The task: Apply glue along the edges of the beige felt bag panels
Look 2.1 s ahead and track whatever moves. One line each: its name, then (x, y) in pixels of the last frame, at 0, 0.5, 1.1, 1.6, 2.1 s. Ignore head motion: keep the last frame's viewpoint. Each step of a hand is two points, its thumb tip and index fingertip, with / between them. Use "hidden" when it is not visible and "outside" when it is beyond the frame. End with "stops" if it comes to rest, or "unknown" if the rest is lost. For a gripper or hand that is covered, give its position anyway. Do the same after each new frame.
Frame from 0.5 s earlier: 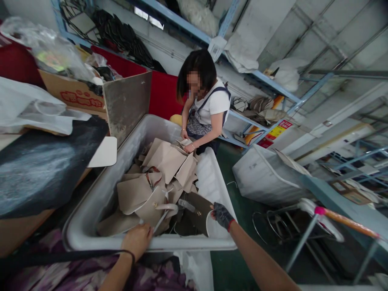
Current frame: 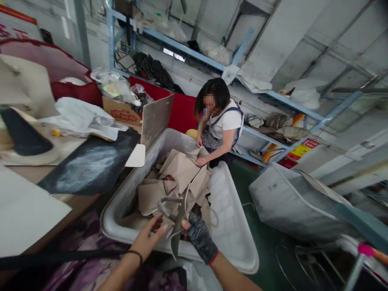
dark olive bag panel: (179, 226) (135, 255) (89, 289) outside outside
left hand: (164, 226)/(163, 218) (119, 258)/(127, 252) outside outside outside
right hand: (182, 221)/(184, 226) (149, 234)/(145, 225) (149, 210)/(155, 209) (144, 235)/(142, 227) (129, 251)/(128, 245)

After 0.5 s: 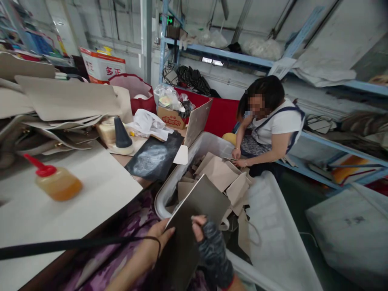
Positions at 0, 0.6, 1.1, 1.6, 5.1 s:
dark olive bag panel: (191, 230) (165, 240) (151, 258) (147, 268) hidden
left hand: (180, 227)/(182, 227) (131, 238)/(140, 230) (112, 229)/(118, 226) (123, 231)/(131, 229) unknown
right hand: (202, 217)/(198, 209) (200, 197)/(203, 198) (199, 216)/(195, 210) (188, 224)/(186, 220) unknown

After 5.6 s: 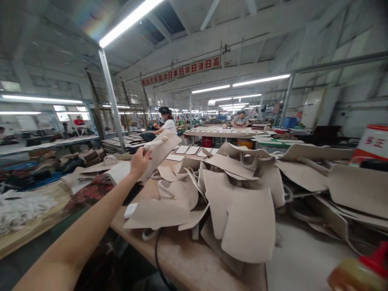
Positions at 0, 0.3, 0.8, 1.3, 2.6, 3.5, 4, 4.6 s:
beige felt bag panel with handle: (159, 154) (201, 185) outside outside outside outside outside outside

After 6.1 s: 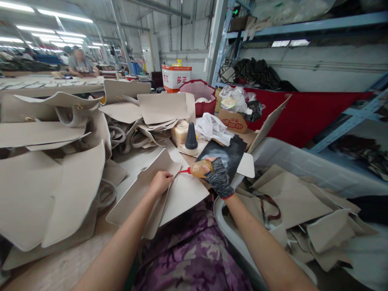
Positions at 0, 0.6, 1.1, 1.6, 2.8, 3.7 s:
glue bottle with red nozzle: hidden (202, 170) (200, 179) (199, 191) (208, 171) (173, 172)
beige felt bag panel with handle: (145, 192) (145, 191) (145, 191) (146, 191) (147, 190) (151, 201)
left hand: (172, 179)/(174, 179) (173, 179)/(174, 179) (173, 179)/(174, 179) (173, 179)/(174, 179) (173, 188)/(178, 189) (137, 196)/(141, 183)

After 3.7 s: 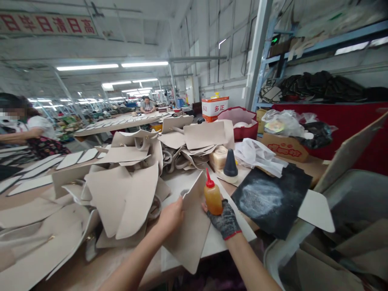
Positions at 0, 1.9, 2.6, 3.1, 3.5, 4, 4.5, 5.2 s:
glue bottle with red nozzle: (213, 197) hidden hidden (243, 201) (224, 214) (250, 221) (280, 223) (250, 208)
beige felt bag panel with handle: (190, 222) (140, 156) stops
beige felt bag panel with handle: hidden hidden (112, 232) (193, 185) (205, 237) (191, 209) (187, 205) (185, 206)

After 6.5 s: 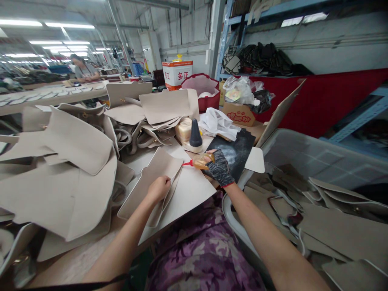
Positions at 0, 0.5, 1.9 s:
glue bottle with red nozzle: (203, 161) (203, 165) (197, 200)
right hand: (207, 157)/(207, 154) (207, 159)/(207, 156) (201, 193)/(201, 187)

